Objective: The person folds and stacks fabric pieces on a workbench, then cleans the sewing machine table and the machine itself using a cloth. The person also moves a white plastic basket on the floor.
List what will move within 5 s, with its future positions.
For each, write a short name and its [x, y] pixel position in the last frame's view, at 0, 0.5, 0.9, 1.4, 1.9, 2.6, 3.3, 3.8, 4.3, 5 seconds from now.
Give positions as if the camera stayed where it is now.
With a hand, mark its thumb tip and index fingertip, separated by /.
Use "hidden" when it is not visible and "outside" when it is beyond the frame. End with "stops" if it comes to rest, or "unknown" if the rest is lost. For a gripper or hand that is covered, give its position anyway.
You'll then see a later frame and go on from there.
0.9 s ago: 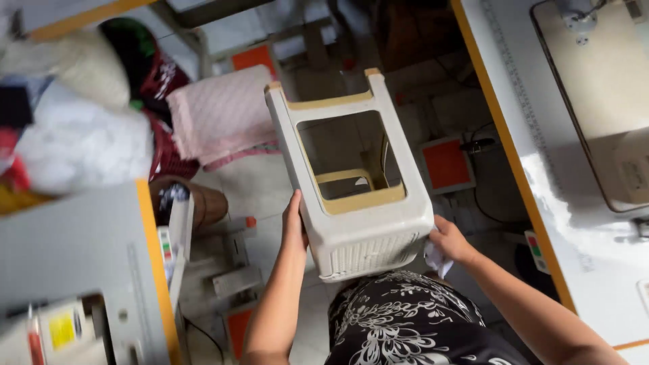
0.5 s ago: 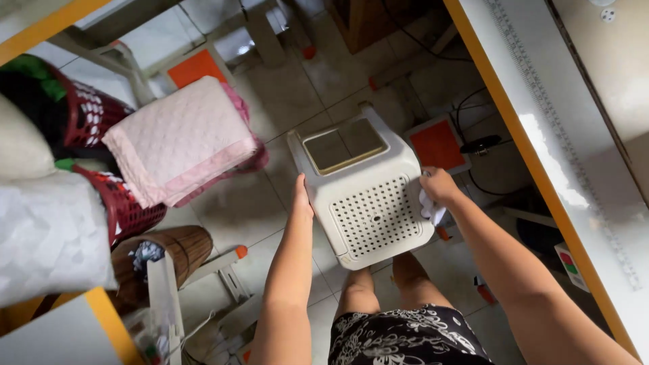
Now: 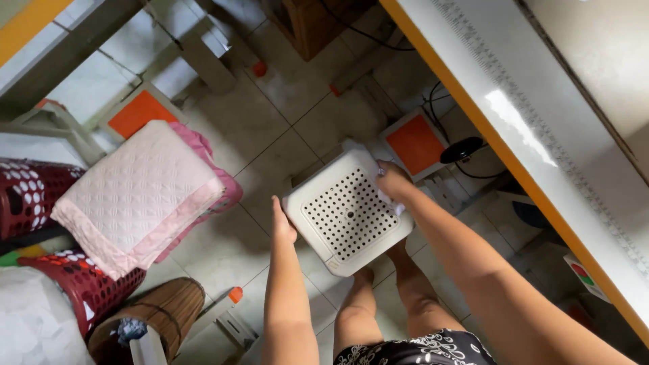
white plastic stool: [347, 211] [348, 209] [355, 198] [355, 198] [355, 198] hidden hidden hidden hidden hidden
crumpled white cleaning cloth: [390, 197] [444, 235] [635, 220] [613, 179] [631, 155] [624, 135] [577, 138] [567, 138] [593, 166] outside
left hand: [274, 192]/[290, 200] [324, 220]/[304, 233] [349, 188]/[310, 171] outside outside outside outside outside outside outside
right hand: [374, 180]/[374, 165] [443, 220]/[426, 202] outside/[631, 166] [596, 164]/[584, 143] [612, 147]/[601, 127] [608, 142]/[611, 116] [575, 127]/[601, 110] [592, 126]/[620, 105] outside outside

